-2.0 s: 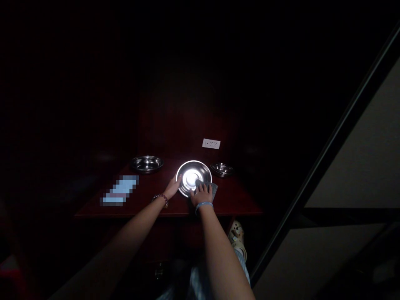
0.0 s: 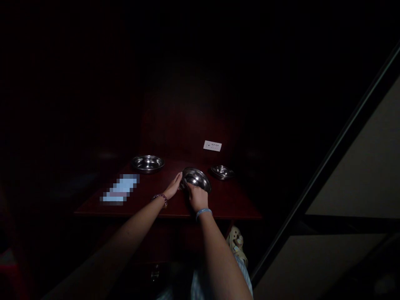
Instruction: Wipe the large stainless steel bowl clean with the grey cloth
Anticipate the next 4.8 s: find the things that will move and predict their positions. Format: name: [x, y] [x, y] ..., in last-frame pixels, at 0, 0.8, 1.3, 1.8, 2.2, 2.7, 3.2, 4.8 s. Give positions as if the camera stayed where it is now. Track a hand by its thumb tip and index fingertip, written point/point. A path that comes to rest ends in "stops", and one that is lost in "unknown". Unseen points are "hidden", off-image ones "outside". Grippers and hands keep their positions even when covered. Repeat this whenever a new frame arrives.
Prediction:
large stainless steel bowl: [196, 181] [197, 178] [193, 184] [190, 185] [190, 186] [189, 187] [189, 189] hidden
grey cloth: [193, 191] [203, 195] [205, 192] [207, 190] [209, 187] [213, 187] [200, 179] [192, 178]
left hand: [182, 172]/[184, 173] [179, 171]/[182, 171] [179, 169]/[184, 178] [179, 172]/[178, 179] [177, 173]/[177, 177] [178, 172]/[178, 177] [177, 175]/[179, 181] unknown
right hand: [192, 190]/[186, 182] [211, 175]/[209, 171] unknown

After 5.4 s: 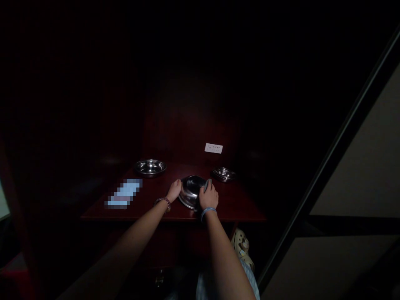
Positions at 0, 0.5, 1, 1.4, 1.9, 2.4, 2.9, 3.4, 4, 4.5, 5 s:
grey cloth: [206, 187] [209, 183] [197, 184] [195, 183] stops
right hand: [203, 187]/[209, 181] [206, 182]/[208, 179] [191, 182]/[187, 178] [194, 182]/[192, 184] [194, 182]/[192, 183] [195, 183]/[193, 185] [195, 183]/[192, 182] [194, 182]/[192, 184] stops

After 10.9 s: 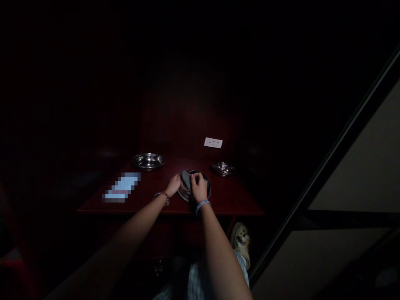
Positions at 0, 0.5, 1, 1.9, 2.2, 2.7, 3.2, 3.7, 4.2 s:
right hand: [193, 174]/[191, 177] [192, 173]/[191, 178] [193, 174]/[192, 178] [192, 177]/[194, 178] [192, 175]/[191, 178] [192, 176]/[191, 178] [192, 177]/[192, 179] [191, 176]/[189, 178] [181, 185]/[177, 177]

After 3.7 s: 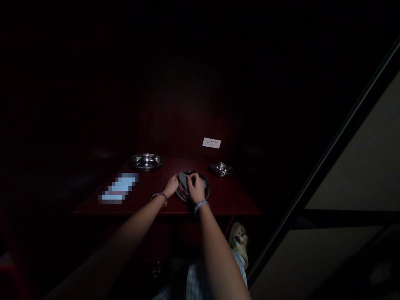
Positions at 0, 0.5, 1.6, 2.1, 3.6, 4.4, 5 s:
grey cloth: [188, 180] [187, 179] [205, 177] [187, 178] [196, 178] [188, 176] [184, 178]
left hand: [179, 175]/[183, 179] [180, 176]/[183, 178] [175, 175]/[177, 179] [176, 175]/[179, 177] [173, 176]/[175, 181] stops
right hand: [189, 177]/[187, 178] [178, 185]/[174, 178] [203, 176]/[202, 172] [177, 182]/[176, 172] [195, 181]/[193, 172] [187, 182]/[185, 171] [180, 180]/[178, 171]

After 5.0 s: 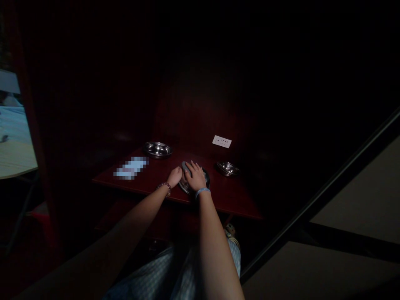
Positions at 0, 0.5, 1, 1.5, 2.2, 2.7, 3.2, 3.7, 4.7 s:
grey cloth: [191, 170] [202, 172] [200, 172] [199, 168] [200, 170] [200, 170] [198, 170] [199, 171] [202, 169]
right hand: [186, 170]/[185, 162] [200, 173]/[203, 166] [200, 172]/[199, 165] [197, 171]/[195, 167] [199, 171]/[194, 168] [197, 172]/[192, 168] [194, 170]/[189, 168] [195, 172]/[190, 168] [200, 171]/[199, 165]

